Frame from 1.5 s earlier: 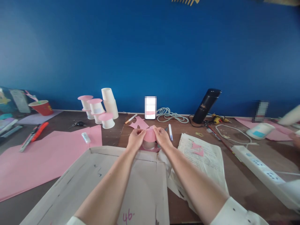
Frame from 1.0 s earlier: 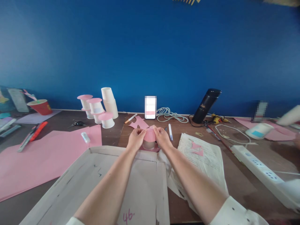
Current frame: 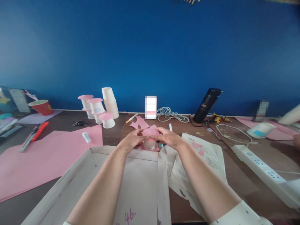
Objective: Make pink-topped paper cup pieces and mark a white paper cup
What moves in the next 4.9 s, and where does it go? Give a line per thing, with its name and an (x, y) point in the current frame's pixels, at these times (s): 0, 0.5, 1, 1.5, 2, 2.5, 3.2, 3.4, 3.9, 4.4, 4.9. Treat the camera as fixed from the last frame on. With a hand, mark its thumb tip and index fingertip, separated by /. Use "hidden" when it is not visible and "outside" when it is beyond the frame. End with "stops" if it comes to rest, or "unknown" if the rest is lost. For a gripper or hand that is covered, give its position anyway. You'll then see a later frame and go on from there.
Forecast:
left hand: (151, 137)/(148, 129) (151, 136)/(148, 131) (151, 136)/(147, 130) (146, 128)/(146, 130) (148, 130)/(146, 130) (145, 126)/(145, 133) (146, 129)/(145, 131) (146, 130)/(145, 131) (146, 130)/(146, 131) (146, 130)/(146, 131) (147, 125)/(144, 128)
right hand: (151, 136)/(151, 130) (150, 137)/(150, 132) (156, 126)/(154, 129) (157, 128)/(154, 128) (156, 129)/(153, 130) (157, 127)/(155, 131) (156, 128)/(154, 129) (156, 128)/(155, 129) (156, 128)/(155, 130) (156, 128)/(154, 131) (161, 125)/(157, 128)

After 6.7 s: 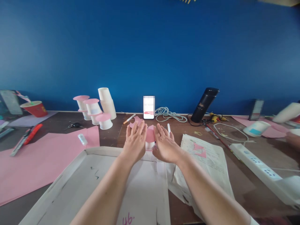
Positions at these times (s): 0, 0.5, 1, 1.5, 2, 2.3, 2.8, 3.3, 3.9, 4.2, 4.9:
pink-topped paper cup: (150, 138) (149, 138) (150, 138) (149, 138) (148, 138) (148, 138) (148, 138) (148, 137) (148, 130) (147, 130) (97, 108)
left hand: (139, 139)/(146, 125) (141, 140)/(146, 129) (141, 140)/(147, 129) (136, 137)/(143, 124) (148, 134)/(144, 127) (147, 134)/(145, 128) (147, 134)/(144, 128) (152, 147)/(149, 135) (145, 136)/(144, 122) (143, 135)/(142, 121) (108, 112)/(97, 112)
right hand: (156, 149)/(154, 127) (155, 150)/(153, 129) (157, 148)/(152, 129) (162, 136)/(155, 121) (149, 135)/(151, 127) (148, 136)/(150, 128) (148, 136)/(149, 129) (162, 125)/(158, 128) (166, 124)/(161, 128) (165, 125)/(160, 128) (160, 127)/(156, 131)

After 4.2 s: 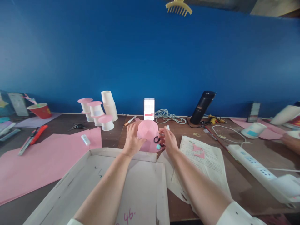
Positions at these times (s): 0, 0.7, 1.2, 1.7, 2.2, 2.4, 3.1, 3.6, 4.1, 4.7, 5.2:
pink-topped paper cup: (148, 131) (100, 110) (101, 111) (102, 112) (105, 113) stops
plain white paper cup: (107, 97) (107, 97) (107, 97) (107, 97) (107, 97) (107, 97) (109, 97) (107, 95) (111, 74) (136, 126) (138, 127)
left hand: (143, 136)/(143, 122) (111, 114)/(100, 114) (109, 114)/(99, 115) (109, 116)/(99, 115) (105, 122)/(101, 118) (122, 128)/(122, 123) (115, 92)/(104, 91) (113, 91)/(101, 89) (115, 70)/(100, 63) (128, 122)/(128, 125) (128, 125)/(130, 128)
right hand: (165, 126)/(160, 130) (160, 128)/(156, 132) (157, 130)/(155, 134) (157, 130)/(155, 133) (158, 130)/(155, 134) (158, 130)/(155, 134) (157, 131)/(154, 136) (156, 130)/(154, 136) (156, 130)/(154, 136) (150, 136)/(146, 135) (160, 131)/(158, 132)

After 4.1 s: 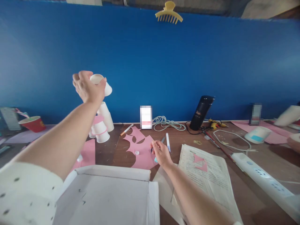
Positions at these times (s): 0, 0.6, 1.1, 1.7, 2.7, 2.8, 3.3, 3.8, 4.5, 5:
plain white paper cup: (102, 86) (130, 138) (134, 138) (135, 140) (131, 144) (133, 144) (133, 144) (134, 145) (134, 145) (129, 142)
white marker pen: (168, 142) (168, 142) (168, 142) (168, 142) (170, 137) (172, 137) (168, 139) stops
small teal cap: (156, 159) (156, 159) (156, 159) (155, 157) (171, 140) (172, 139) (170, 143) (169, 140) (166, 143) (165, 144)
left hand: (106, 81)/(90, 75) (121, 135)/(123, 137) (123, 136)/(126, 139) (125, 137)/(128, 141) (124, 138)/(123, 139) (125, 138)/(124, 139) (126, 137)/(124, 139) (126, 137)/(124, 140) (127, 138)/(123, 138) (122, 137)/(117, 136)
right hand: (153, 141)/(151, 147) (146, 148)/(142, 148) (157, 141)/(155, 142) (154, 163)/(153, 157) (173, 135)/(175, 134) (172, 138)/(173, 137) (169, 143)/(170, 141) (169, 139)/(168, 140) (169, 140)/(168, 136) (140, 155)/(137, 153)

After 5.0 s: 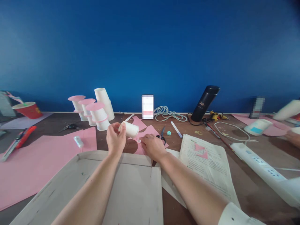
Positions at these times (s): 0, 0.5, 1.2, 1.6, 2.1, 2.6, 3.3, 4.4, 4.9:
plain white paper cup: (130, 130) (129, 131) (132, 132) (133, 132) (132, 132) (133, 132) (143, 138) (147, 140) (146, 140)
white marker pen: (176, 129) (176, 129) (176, 129) (176, 129) (176, 129) (176, 129) (176, 129) (175, 128) (182, 116)
small white cap: (139, 141) (142, 139) (165, 126) (173, 128) hidden hidden hidden (173, 131) (173, 131)
left hand: (124, 124)/(119, 124) (123, 124)/(118, 125) (126, 125)/(122, 126) (126, 125)/(122, 127) (126, 125)/(123, 126) (129, 126)/(124, 124) (144, 135)/(138, 128) (150, 140)/(145, 129) (134, 130)/(132, 125)
right hand: (142, 143)/(138, 141) (143, 138)/(142, 140) (166, 127)/(165, 128) (173, 128)/(172, 130) (174, 130)/(173, 130) (158, 136)/(159, 136) (165, 126)/(165, 133) (177, 133)/(177, 131) (175, 121)/(173, 122)

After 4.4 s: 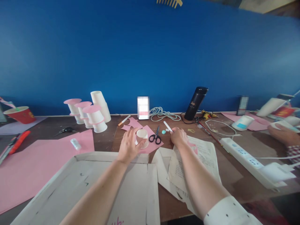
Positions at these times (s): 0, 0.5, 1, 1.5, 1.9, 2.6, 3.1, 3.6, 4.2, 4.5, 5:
white marker pen: (168, 127) (173, 115) (147, 124) (150, 126) (168, 123) (162, 128) (165, 129) (157, 133) (159, 132) (159, 132) (157, 134)
lavender marker cap: hidden (167, 124) (141, 135) (145, 134) (118, 125) (118, 138) stops
black-handled scissors: (156, 137) (156, 137) (156, 137) (156, 137) (156, 137) (156, 137) (154, 136) (157, 133) (162, 129) stops
left hand: (145, 139)/(140, 129) (130, 130)/(128, 125) (145, 138)/(145, 134) (148, 137)/(144, 139) (121, 126)/(119, 129) (138, 135)/(138, 127) (144, 139)/(142, 129) (144, 138)/(143, 130) (145, 142)/(145, 132) (145, 143)/(145, 134) (144, 141)/(144, 132)
right hand: (171, 132)/(172, 130) (169, 120)/(167, 122) (148, 132)/(145, 131) (149, 128)/(145, 133) (166, 118)/(162, 121) (157, 129)/(156, 131) (154, 129)/(152, 131) (150, 134)/(149, 133) (153, 131)/(152, 130) (152, 132)/(151, 132) (151, 133)/(149, 130)

